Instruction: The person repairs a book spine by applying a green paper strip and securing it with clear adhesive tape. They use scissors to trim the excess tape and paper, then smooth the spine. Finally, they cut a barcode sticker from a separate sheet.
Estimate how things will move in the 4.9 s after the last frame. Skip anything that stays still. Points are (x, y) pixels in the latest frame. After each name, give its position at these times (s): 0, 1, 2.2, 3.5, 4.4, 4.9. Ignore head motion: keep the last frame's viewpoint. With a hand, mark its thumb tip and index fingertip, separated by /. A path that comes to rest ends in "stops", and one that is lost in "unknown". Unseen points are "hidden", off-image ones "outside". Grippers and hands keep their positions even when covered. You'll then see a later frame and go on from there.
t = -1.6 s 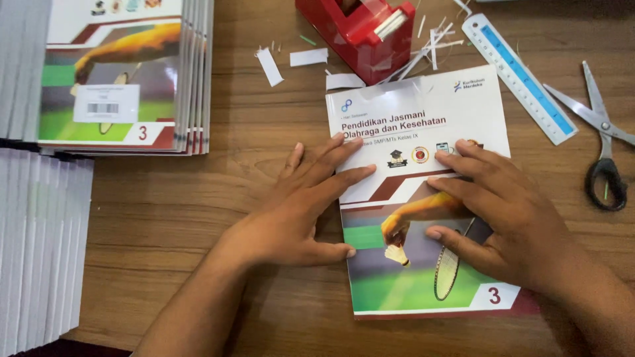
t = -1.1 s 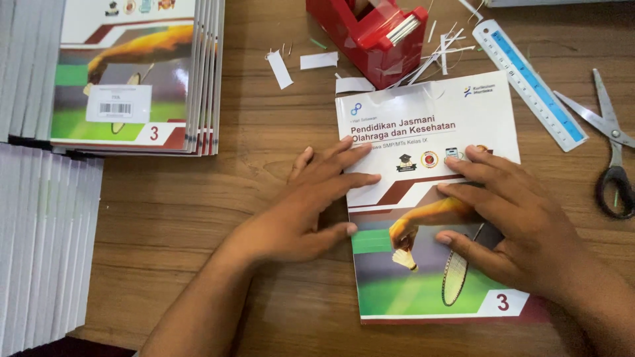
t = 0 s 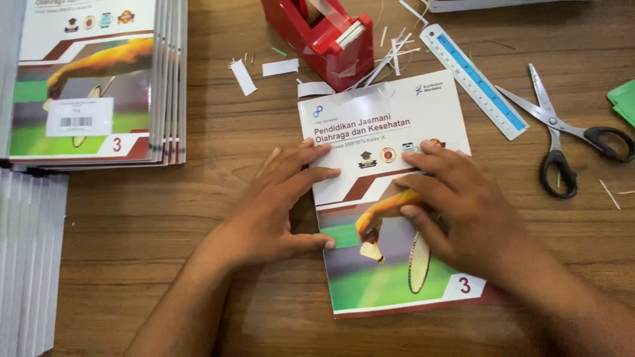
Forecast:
black-handled scissors: (554, 125) (554, 125) (554, 125) (549, 132) (443, 108) (443, 110)
white barcode sticker: hidden outside outside (394, 38) (408, 71) (408, 76)
left hand: (331, 248)/(338, 177) (383, 190)/(380, 160) outside (441, 64)/(433, 51) (440, 76)/(422, 87) (433, 75)/(420, 83)
right hand: (406, 212)/(400, 182) outside outside (536, 169)/(530, 130) (428, 147)/(394, 121) (438, 145)/(393, 122)

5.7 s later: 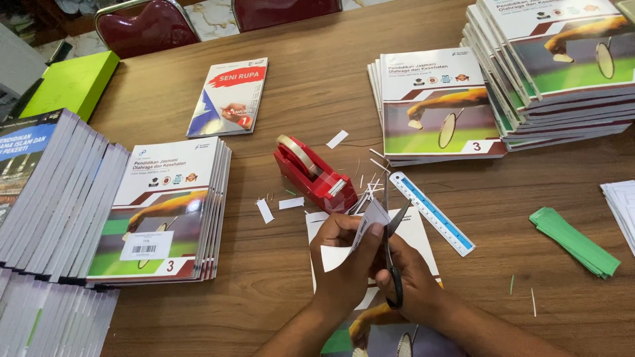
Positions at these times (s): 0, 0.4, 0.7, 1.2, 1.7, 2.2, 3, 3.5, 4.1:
black-handled scissors: (388, 244) (389, 244) (386, 246) (382, 247) (380, 248) (377, 247) (377, 245) (377, 246) (417, 218)
white barcode sticker: (368, 224) (369, 222) (354, 225) (346, 221) (346, 222) (344, 222) (342, 221) (341, 222) (361, 216)
left hand: (375, 231)/(368, 230) (376, 231)/(368, 231) (373, 229)/(368, 223) (367, 225)/(363, 230) (366, 225)/(362, 228) (364, 226)/(362, 230) (363, 227)/(362, 225) (362, 225)/(360, 229) (373, 245)/(377, 242)
right hand: (381, 273)/(360, 253) (381, 273)/(360, 249) (379, 276)/(360, 254) (373, 280)/(358, 257) (369, 281)/(363, 264) (365, 278)/(364, 267) (366, 273)/(367, 268) (365, 273)/(371, 272) (385, 239)/(392, 233)

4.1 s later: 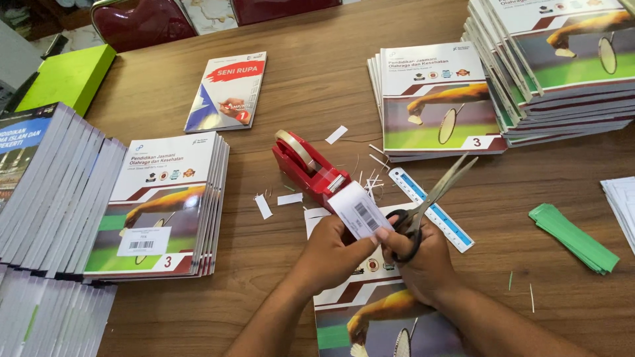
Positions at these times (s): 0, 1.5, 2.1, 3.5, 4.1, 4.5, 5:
black-handled scissors: (417, 215) (380, 242) (380, 243) (371, 246) (372, 246) (371, 245) (366, 248)
white barcode sticker: (360, 212) (341, 195) (341, 197) (339, 193) (338, 192) (337, 193) (327, 201)
left hand: (372, 242)/(375, 238) (366, 224)/(367, 222) (367, 225)/(367, 222) (354, 229)/(356, 220) (354, 229)/(356, 219) (348, 225)/(352, 211) (334, 205)/(336, 201)
right hand: (384, 236)/(391, 229) (369, 268)/(358, 254) (368, 268)/(357, 253) (361, 278)/(363, 271) (360, 277)/(367, 274) (361, 278)/(367, 274) (358, 283)/(365, 275)

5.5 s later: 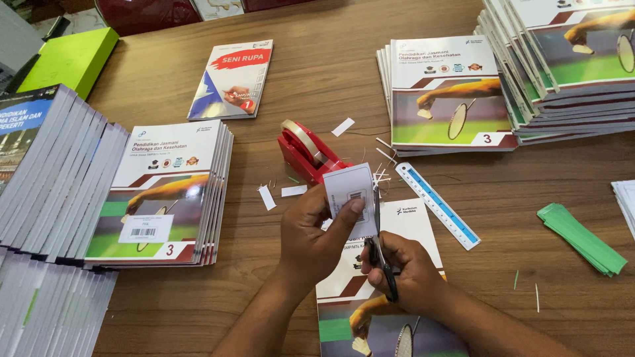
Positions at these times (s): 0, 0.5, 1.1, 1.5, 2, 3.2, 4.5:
white barcode sticker: (351, 201) (350, 201) (349, 201) (348, 202) (346, 202) (361, 220) (358, 223)
left hand: (359, 206)/(359, 200) (356, 206)/(358, 200) (354, 206)/(356, 207) (353, 206)/(356, 209) (351, 206)/(354, 208) (368, 212)/(369, 213) (366, 213)/(365, 215)

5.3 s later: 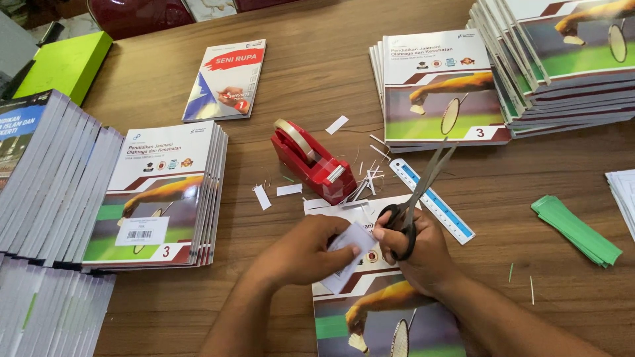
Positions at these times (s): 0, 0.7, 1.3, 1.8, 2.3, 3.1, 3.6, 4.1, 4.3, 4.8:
black-handled scissors: (411, 204) (419, 192) (408, 204) (373, 235) (379, 234) (382, 232) (381, 231) (380, 230) stops
white barcode sticker: (348, 256) (405, 238) (340, 213) (325, 212) (337, 218) (339, 219) (340, 219) (339, 220) (339, 220) (332, 213)
left hand: (350, 252)/(344, 255) (373, 308)/(384, 215) (365, 215)/(363, 205) (351, 207)/(353, 216) (364, 216)/(368, 218) (366, 217)/(369, 221) (365, 216)/(369, 222) (366, 216)/(370, 220) (365, 215)/(370, 221) (360, 215)/(362, 225)
right hand: (380, 236)/(383, 225) (399, 219)/(389, 215) (377, 232)/(382, 224) (364, 272)/(353, 249) (373, 264)/(358, 251) (377, 263)/(356, 247) (373, 264)/(360, 252) (375, 263)/(361, 252) (375, 262)/(360, 251) (370, 267)/(357, 252)

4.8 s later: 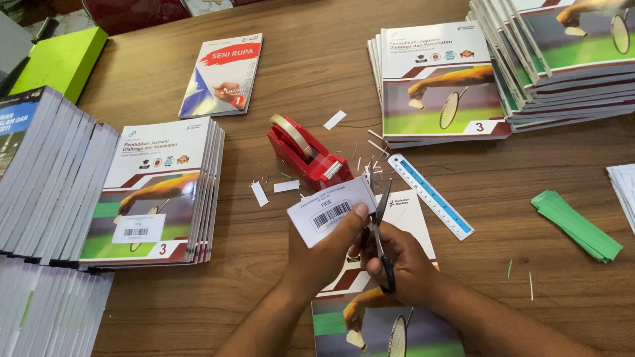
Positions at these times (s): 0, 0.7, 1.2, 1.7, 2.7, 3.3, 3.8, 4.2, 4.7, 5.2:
white barcode sticker: (330, 211) (324, 209) (323, 209) (322, 209) (321, 210) (318, 204) stops
left hand: (359, 213)/(361, 223) (351, 215)/(346, 224) (349, 217)/(347, 222) (349, 216)/(346, 222) (349, 217)/(344, 224) (341, 204)/(344, 202) (335, 205)/(338, 212) (334, 207)/(337, 211) (335, 208)/(335, 196) (337, 207)/(340, 206)
right hand: (370, 265)/(356, 250) (364, 272)/(354, 255) (359, 273)/(359, 264) (357, 271)/(359, 264) (356, 267)/(361, 264) (364, 263)/(363, 258) (359, 263)/(361, 260) (359, 264)/(362, 262) (358, 264)/(363, 263) (360, 256)/(364, 260)

